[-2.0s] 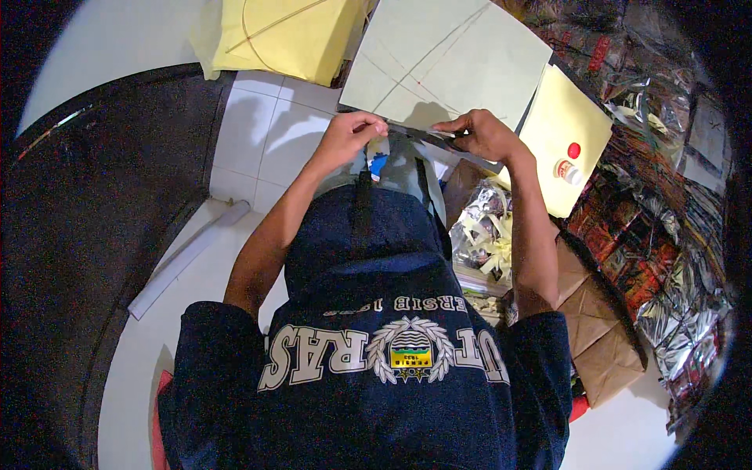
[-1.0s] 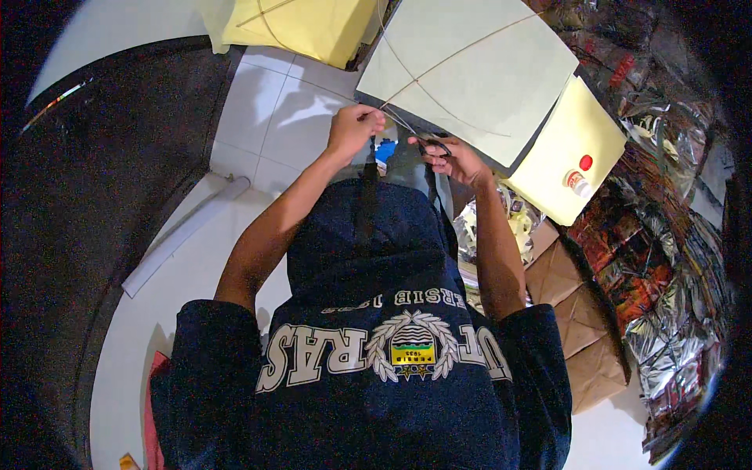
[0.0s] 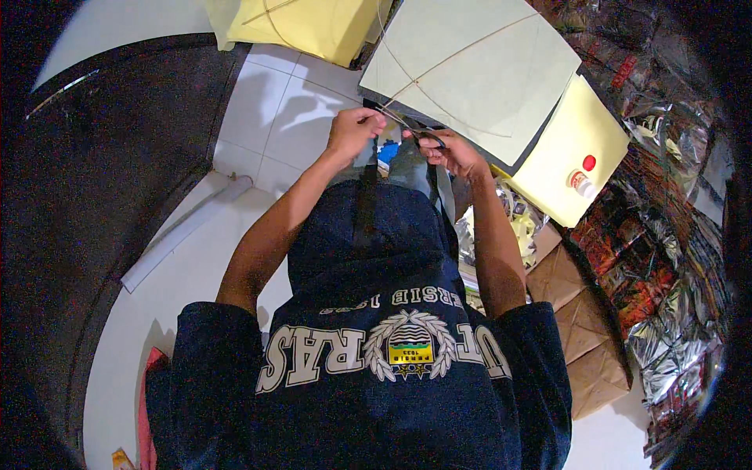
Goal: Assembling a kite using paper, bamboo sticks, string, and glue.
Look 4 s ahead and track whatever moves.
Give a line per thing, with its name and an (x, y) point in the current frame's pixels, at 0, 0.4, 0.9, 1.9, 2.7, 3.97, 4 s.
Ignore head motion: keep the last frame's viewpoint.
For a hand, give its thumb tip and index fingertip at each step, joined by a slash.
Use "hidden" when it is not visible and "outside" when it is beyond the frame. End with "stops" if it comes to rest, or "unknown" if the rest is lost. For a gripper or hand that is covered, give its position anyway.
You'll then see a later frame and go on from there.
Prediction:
black-handled scissors: (410, 128) (408, 124) (407, 124) (545, 183) (555, 171) stops
bamboo kite frame: (442, 62) (444, 60) (446, 60) (457, 52) (453, 44) (543, 104) (543, 101)
pale translucent paper sheet: (470, 73) (470, 73) (470, 73) (470, 73) (470, 73) (478, 57) (474, 53)
left hand: (379, 116)/(383, 120) (382, 117)/(386, 119) (384, 117)/(387, 119) (323, 84)/(319, 86) (400, 83)/(395, 82) (373, 86)/(352, 73) (366, 86)/(344, 75)
right hand: (420, 141)/(408, 137) (418, 140)/(404, 132) (415, 140)/(404, 128) (528, 184)/(536, 187) (547, 176)/(546, 177) (516, 151)/(511, 140) (518, 152)/(513, 140)

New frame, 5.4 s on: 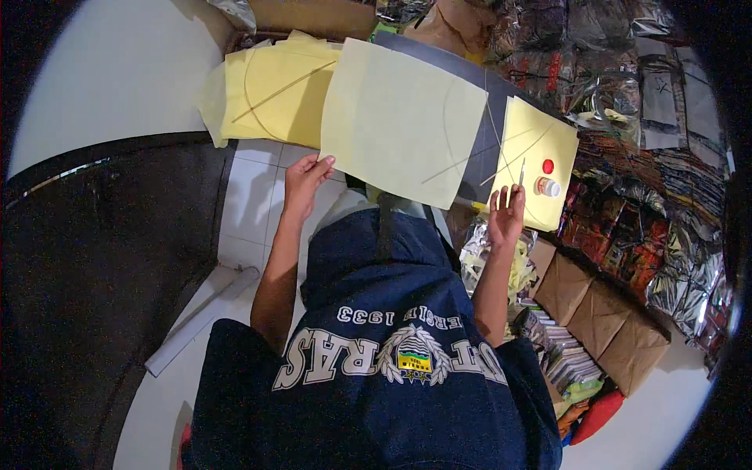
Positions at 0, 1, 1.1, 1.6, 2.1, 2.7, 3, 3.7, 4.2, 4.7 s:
bamboo kite frame: (519, 150) (577, 198) (572, 197) (557, 194) (545, 183) (543, 183) (540, 184) (484, 134) (480, 140) (486, 141)
pale translucent paper sheet: (402, 120) (411, 92) (410, 94) (418, 105) (418, 109) (436, 115) (436, 117) (442, 120) stops
left hand: (329, 160)/(329, 155) (498, 149)/(492, 144) (490, 149)/(483, 144) (474, 167)/(468, 160) (424, 157)/(416, 125) (431, 170)/(440, 132) (433, 171)/(436, 131) (398, 167)/(400, 138) (400, 168)/(400, 138) (332, 147)/(328, 138)
right hand: (521, 195)/(519, 186) (580, 240)/(581, 232) (576, 244)/(577, 237) (567, 245)/(569, 238) (561, 236)/(561, 228) (558, 243)/(560, 235) (557, 246)/(557, 238) (545, 195)/(541, 187) (534, 196)/(530, 189) (536, 204)/(532, 196)

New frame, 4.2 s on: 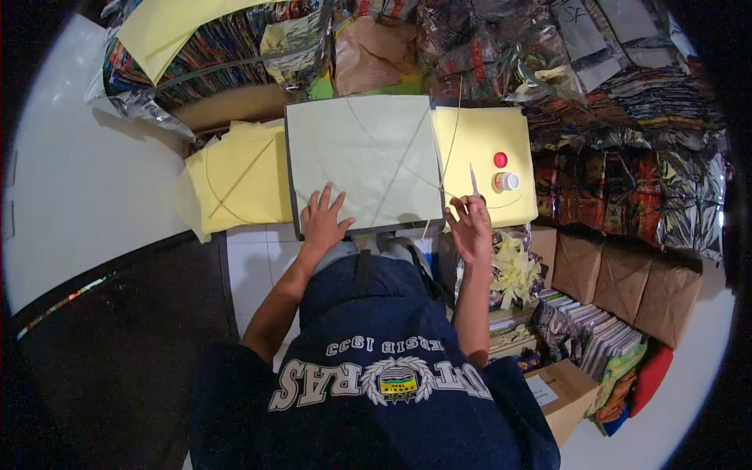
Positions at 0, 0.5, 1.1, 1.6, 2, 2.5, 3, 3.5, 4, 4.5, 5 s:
bamboo kite frame: (414, 168) (419, 165) (406, 162) (415, 166) (422, 168) (418, 168) (417, 164) (423, 158) (448, 143) (445, 127) (457, 179)
pale translucent paper sheet: (364, 163) (364, 164) (352, 170) (349, 170) (357, 164) (358, 164) stops
left hand: (352, 220)/(343, 194) (288, 220)/(283, 214) (298, 236)/(296, 233) (302, 231)/(298, 232) (303, 225)/(300, 229) (284, 227)/(287, 230) (299, 229)/(299, 234) (281, 232)/(282, 234) (301, 198)/(297, 193) (397, 195)/(383, 174) (423, 205)/(411, 182)
right hand: (475, 205)/(470, 199) (481, 211)/(476, 204) (470, 202)/(465, 194) (469, 199)/(464, 192) (480, 213)/(476, 205) (479, 211)/(475, 205) (479, 206)/(474, 199) (489, 192)/(483, 186) (484, 183)/(477, 178) (479, 175)/(470, 169) (473, 204)/(461, 194)

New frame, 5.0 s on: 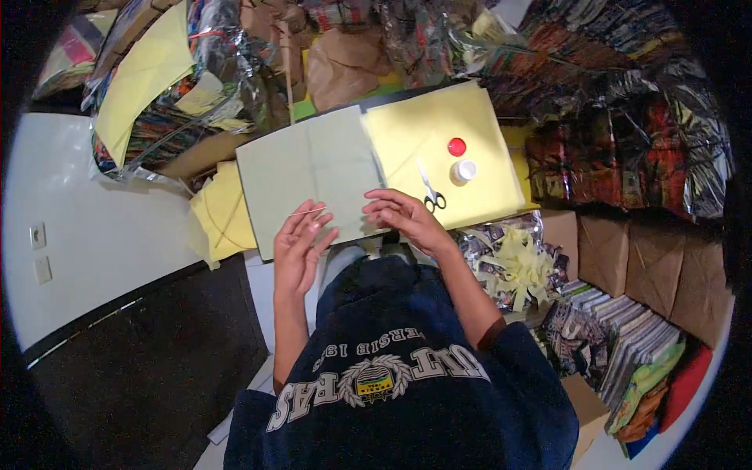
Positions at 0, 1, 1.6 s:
bamboo kite frame: (358, 188) (278, 180) (289, 169)
left hand: (315, 225)/(311, 202) (303, 243)/(296, 224) (290, 240)/(291, 223)
right hand: (382, 211)/(371, 203) (466, 188)/(464, 174) (484, 180)/(484, 169)

